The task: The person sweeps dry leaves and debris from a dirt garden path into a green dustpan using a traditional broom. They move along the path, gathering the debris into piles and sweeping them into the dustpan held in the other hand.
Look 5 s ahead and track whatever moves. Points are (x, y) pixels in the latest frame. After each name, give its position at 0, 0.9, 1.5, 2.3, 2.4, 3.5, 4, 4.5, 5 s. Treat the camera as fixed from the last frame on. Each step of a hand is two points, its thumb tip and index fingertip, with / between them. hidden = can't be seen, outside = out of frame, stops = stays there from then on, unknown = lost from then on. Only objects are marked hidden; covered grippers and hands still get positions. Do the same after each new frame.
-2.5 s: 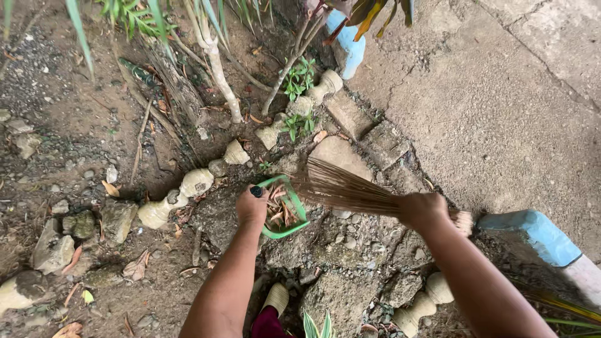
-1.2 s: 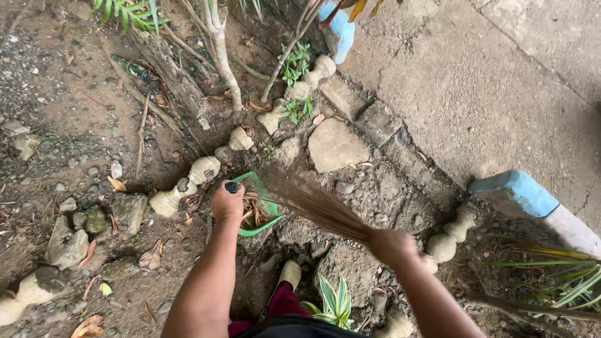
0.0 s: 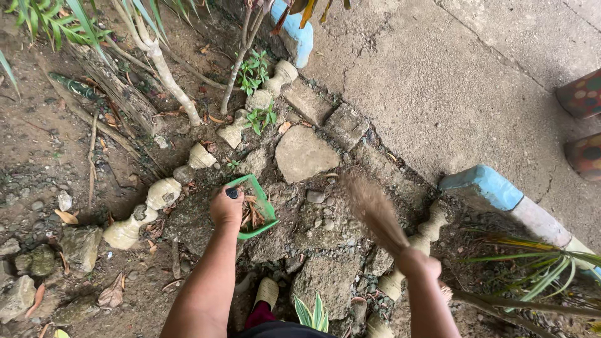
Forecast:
stick broom: (387, 227) (328, 150) (314, 176) (354, 241) (356, 253) (363, 243) (353, 178) (305, 202) (271, 212)
green dustpan: (251, 207) (250, 198) (247, 201) (220, 232) (220, 237) (216, 255) (213, 230) (207, 227) (183, 245)
left hand: (243, 193)/(235, 190) (236, 188)/(232, 190) (236, 194)/(230, 194) (207, 213)/(199, 217) (208, 218)/(199, 220) (210, 219)/(200, 220) (188, 203)/(177, 205) (174, 209)/(164, 213) (145, 244)/(137, 246)
right hand: (403, 247)/(410, 264) (357, 177)/(349, 169) (351, 193)/(348, 183) (385, 283)/(392, 283) (389, 296)/(394, 287) (380, 272)/(386, 266) (383, 208)/(382, 193) (340, 217)/(330, 204) (310, 232)/(315, 225)

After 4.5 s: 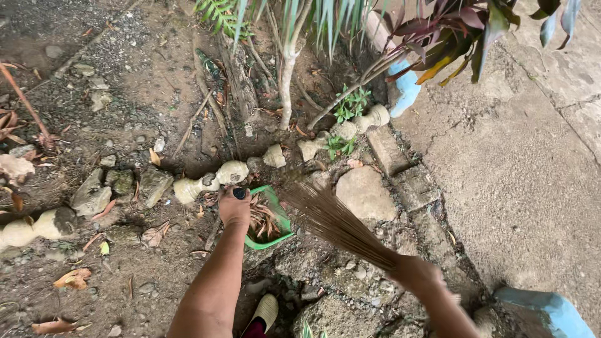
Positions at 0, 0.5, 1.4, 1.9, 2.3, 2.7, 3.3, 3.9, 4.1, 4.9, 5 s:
stick broom: (362, 239) (325, 234) (270, 252) (205, 272) (166, 293) (190, 282) (179, 282) (169, 293) (149, 287) (175, 292) (177, 304)
green dustpan: (266, 219) (241, 224) (117, 291) (94, 294) (59, 321) (47, 337) (45, 331) (65, 336) outside outside outside
left hand: (249, 190)/(239, 189) (214, 208)/(207, 207) (80, 283)/(70, 282) (42, 307)/(36, 305) outside outside outside outside outside outside outside
right hand: (391, 271)/(385, 253) (355, 270)/(361, 266) (301, 285)/(305, 268) (244, 323)/(246, 289) (201, 330)/(207, 304) (216, 324)/(226, 296) (195, 312)/(206, 293) (198, 323)/(204, 298) (191, 316)/(186, 275) (198, 326)/(211, 299) (186, 336)/(203, 321)

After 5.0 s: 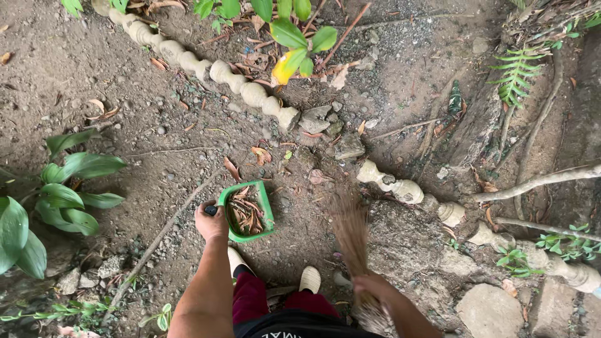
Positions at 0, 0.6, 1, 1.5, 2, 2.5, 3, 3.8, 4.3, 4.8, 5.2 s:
stick broom: (355, 252) (333, 203) (328, 226) (303, 216) (263, 207) (308, 226) (291, 204) (310, 176) (324, 174) (332, 224) (306, 210)
green dustpan: (247, 211) (217, 192) (223, 186) (210, 188) (191, 195) (193, 195) (211, 170) (237, 160) (248, 169) (232, 173) (212, 176)
left hand: (219, 207)/(214, 204) (197, 188)/(192, 185) (195, 186)/(190, 182) (183, 187)/(178, 185) (163, 196)/(157, 193) (173, 188)/(166, 186) (185, 172)/(179, 171) (207, 169)/(199, 168) (220, 174)/(211, 173) (205, 176)/(196, 173) (190, 178)/(181, 174)
right hand: (351, 279)/(354, 278) (343, 255)/(353, 235) (350, 283)/(359, 259) (308, 244)/(307, 253) (269, 231)/(272, 237) (293, 247)/(298, 250) (290, 238)/(290, 242) (322, 210)/(323, 215) (340, 198)/(341, 206) (337, 241)/(338, 248) (334, 252)/(338, 250)

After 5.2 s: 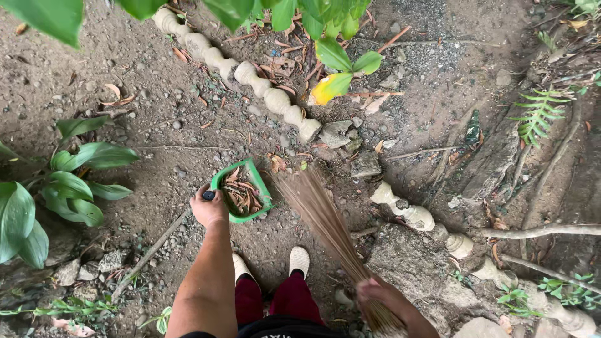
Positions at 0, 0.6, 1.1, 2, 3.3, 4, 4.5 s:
stick broom: (333, 237) (340, 253) (326, 260) (304, 221) (304, 191) (270, 222) (265, 226)
green dustpan: (241, 191) (241, 195) (236, 192) (225, 206) (216, 228) (198, 230) (199, 229)
crumpled orange dry leaf: (276, 162) (276, 162) (276, 162) hidden (231, 168) (232, 171) (233, 173)
left hand: (220, 191)/(210, 186) (223, 193)/(215, 187) (218, 187)/(212, 185) (203, 210)/(195, 211) (199, 240)/(188, 246) (199, 250)/(190, 249) (201, 244)/(193, 246)
right hand: (361, 285)/(362, 281) (348, 298)/(350, 285) (335, 304)/(338, 295) (318, 263)/(317, 257) (338, 228)/(336, 197) (310, 254)/(307, 223) (295, 259)/(295, 232)

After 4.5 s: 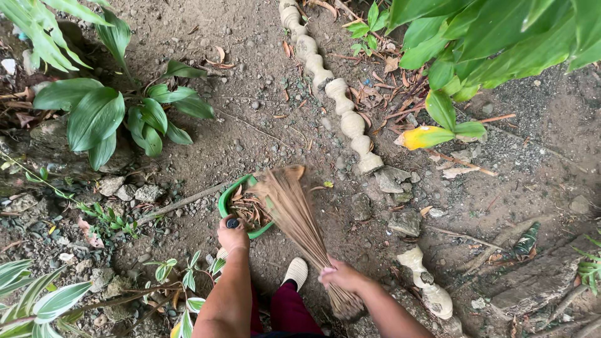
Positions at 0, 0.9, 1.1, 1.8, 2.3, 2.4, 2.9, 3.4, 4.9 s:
stick broom: (306, 235) (328, 241) (332, 228) (311, 225) (313, 246) (305, 247) (251, 165) (281, 158) (259, 119)
green dustpan: (246, 207) (246, 207) (245, 207) (239, 187) (203, 161) (196, 157) (195, 139) (194, 115) (208, 62)
crumpled orange dry leaf: (293, 173) (269, 185) (256, 167) (256, 167) (256, 167) (256, 167) (236, 147) (263, 157) (263, 157)
left hand: (241, 221)/(234, 219) (245, 230)/(236, 224) (247, 227)/(239, 222) (223, 206)/(216, 203) (186, 167)/(180, 164) (182, 160)/(176, 158) (189, 129)/(183, 125) (194, 112)/(188, 109) (200, 59)/(197, 53)
right hand: (322, 280)/(330, 255) (363, 283)/(358, 280) (346, 261)/(346, 264) (347, 279)/(346, 281) (324, 259)/(316, 266) (316, 246)/(309, 253) (277, 173)/(267, 182) (270, 173)/(276, 176) (248, 144)/(246, 150)

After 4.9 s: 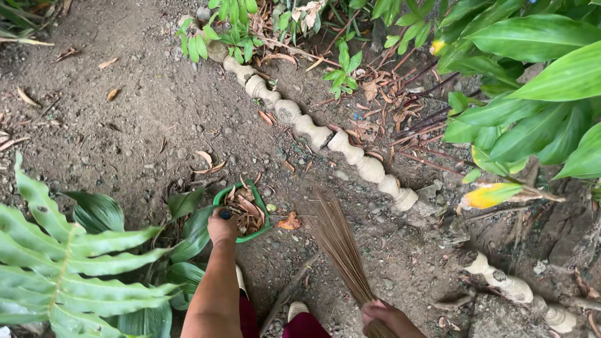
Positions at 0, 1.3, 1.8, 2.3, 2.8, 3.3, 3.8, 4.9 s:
stick broom: (349, 265) (319, 191) (327, 183) (321, 169) (297, 152) (279, 149) (283, 169) (213, 147)
green dustpan: (242, 211) (227, 186) (230, 181) (233, 179) (217, 177) (200, 160) (187, 154) (152, 154)
left hand: (233, 214)/(226, 208) (212, 198)/(204, 193) (217, 192)/(207, 189) (212, 191)/(205, 189) (186, 194)/(179, 194) (177, 176)/(168, 175) (161, 165)/(154, 163) (121, 168)/(111, 166)
right hand: (367, 308)/(360, 309) (330, 228)/(333, 214) (346, 212)/(346, 202) (348, 192)/(349, 184) (324, 173)/(324, 162) (300, 173)/(305, 164) (296, 193)/(294, 203) (220, 155)/(223, 162)

